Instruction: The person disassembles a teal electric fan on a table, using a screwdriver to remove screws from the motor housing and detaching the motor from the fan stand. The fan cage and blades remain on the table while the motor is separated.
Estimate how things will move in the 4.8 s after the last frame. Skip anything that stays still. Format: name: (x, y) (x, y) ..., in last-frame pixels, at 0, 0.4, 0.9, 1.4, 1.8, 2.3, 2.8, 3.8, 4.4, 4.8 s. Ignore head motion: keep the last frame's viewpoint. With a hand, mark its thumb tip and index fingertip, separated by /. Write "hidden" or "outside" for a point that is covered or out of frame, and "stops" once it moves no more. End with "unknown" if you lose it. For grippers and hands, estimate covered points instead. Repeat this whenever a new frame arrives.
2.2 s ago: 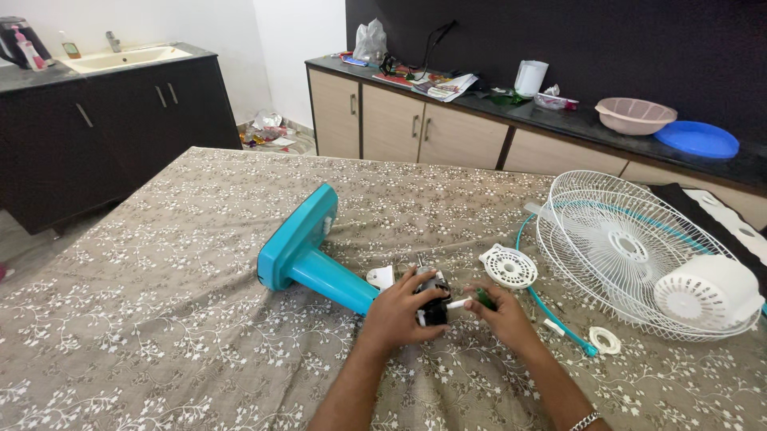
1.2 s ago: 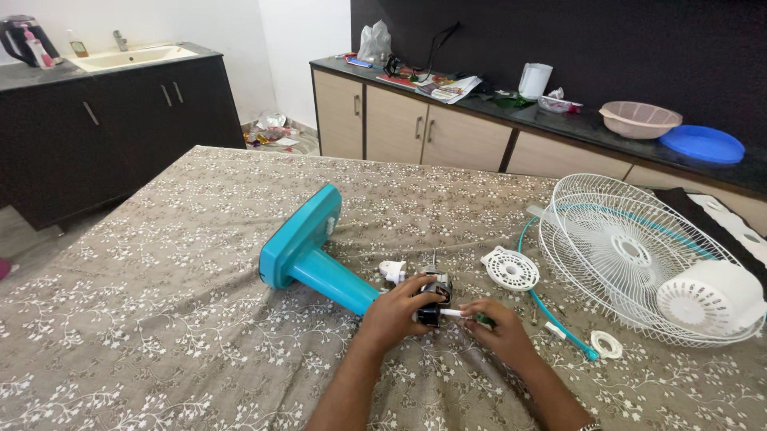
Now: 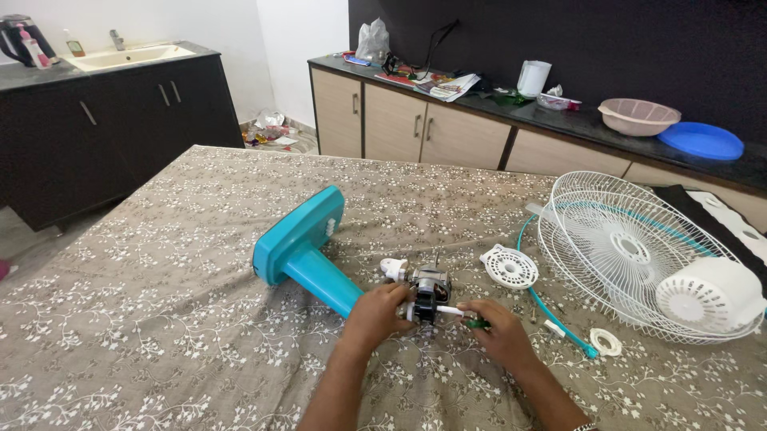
left hand: (410, 326)/(408, 299) (410, 328)/(409, 303) (408, 331)/(409, 303) (409, 328)/(410, 302) (409, 329)/(409, 303) (421, 339)/(413, 292) (435, 317)/(434, 301) (434, 313)/(434, 300) (438, 312)/(438, 303) (439, 314)/(441, 302)
right hand: (471, 326)/(461, 307) (463, 321)/(463, 308) (460, 323)/(462, 318) (459, 323)/(463, 317) (456, 333)/(459, 314) (453, 334)/(457, 314) (455, 323)/(459, 305) (457, 316)/(459, 308) (455, 326)/(457, 303) (456, 323)/(456, 299)

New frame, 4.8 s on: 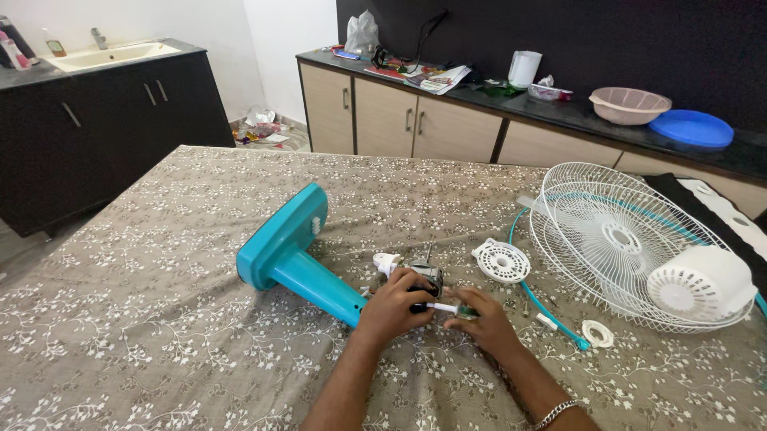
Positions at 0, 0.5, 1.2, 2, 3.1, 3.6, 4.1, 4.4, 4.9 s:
green-handled screwdriver: (465, 311) (467, 313) (463, 316) (509, 289) (481, 293) (431, 333) (434, 333) (430, 333) (431, 325)
white oscillation knob: (447, 308) (446, 308) (441, 307) hidden hidden (506, 297) stops
left hand: (430, 313)/(431, 302) (430, 314)/(431, 302) (429, 313)/(431, 303) (431, 316)/(427, 305) (411, 332)/(430, 279) (398, 329)/(417, 279) (398, 322)/(411, 284) stops
right hand: (447, 321)/(447, 297) (446, 324)/(449, 302) (446, 321)/(448, 311) (494, 292)/(512, 285) (488, 285)/(476, 289) (437, 334)/(429, 325) (434, 324)/(420, 329) (428, 326)/(413, 331) (426, 324)/(424, 335)

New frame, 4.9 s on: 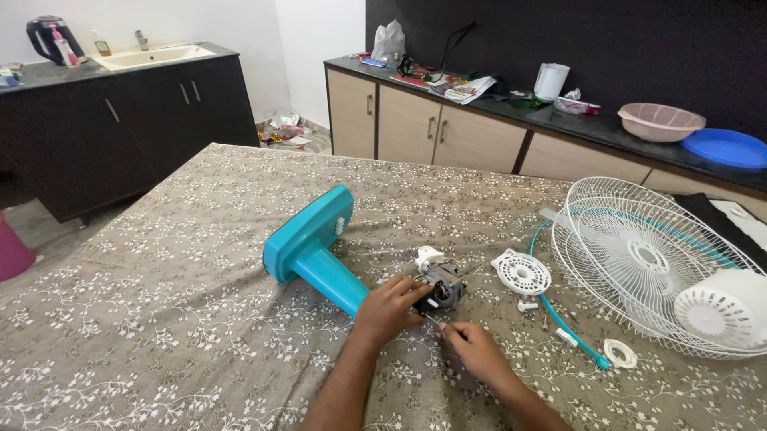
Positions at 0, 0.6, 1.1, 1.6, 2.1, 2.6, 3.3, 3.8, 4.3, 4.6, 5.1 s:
right hand: (443, 327)/(440, 339) (444, 327)/(445, 316) (445, 327)/(430, 332) (444, 323)/(429, 335) (444, 325)/(431, 336) (441, 332)/(441, 327) (438, 324)/(430, 338) (439, 331)/(442, 333) (437, 325)/(427, 333) (437, 330)/(438, 324) (441, 328)/(430, 332)

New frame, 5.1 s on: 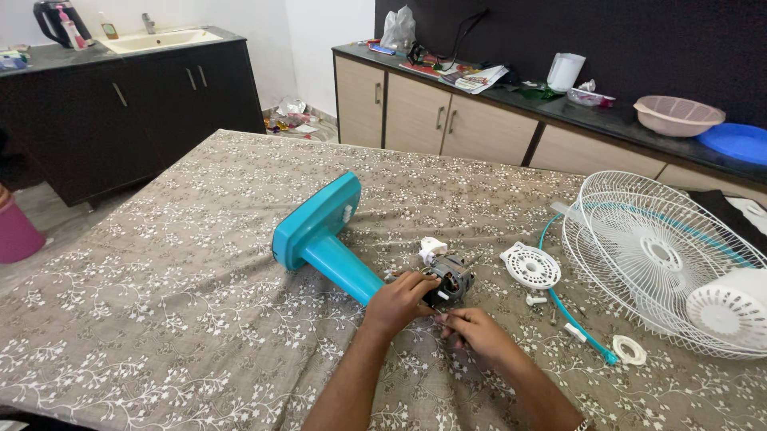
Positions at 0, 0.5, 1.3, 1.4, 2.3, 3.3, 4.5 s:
right hand: (449, 320)/(438, 323) (443, 321)/(446, 322) (445, 319)/(453, 320) (444, 319)/(452, 318) (445, 317)/(457, 308) (449, 319)/(451, 320) (449, 322)/(451, 312)

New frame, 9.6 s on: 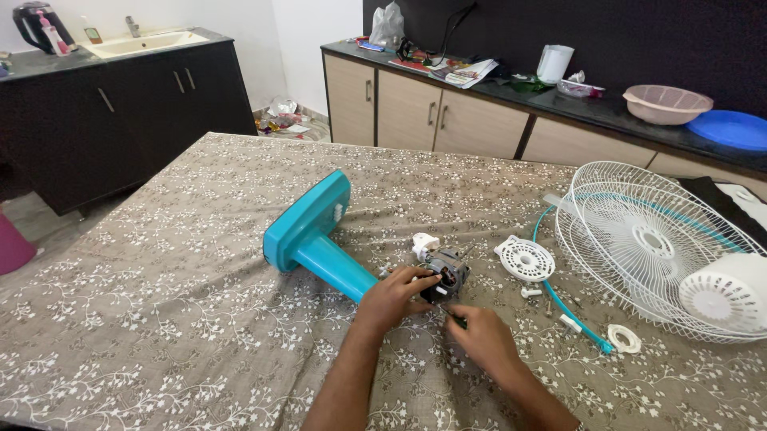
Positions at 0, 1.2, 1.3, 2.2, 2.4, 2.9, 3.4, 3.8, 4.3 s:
right hand: (451, 322)/(449, 309) (449, 311)/(451, 316) (452, 313)/(453, 319) (452, 315)/(452, 305) (454, 316)/(453, 309) (453, 316)/(452, 306) (453, 317)/(455, 309) (439, 305)/(455, 294) (435, 307)/(446, 275)

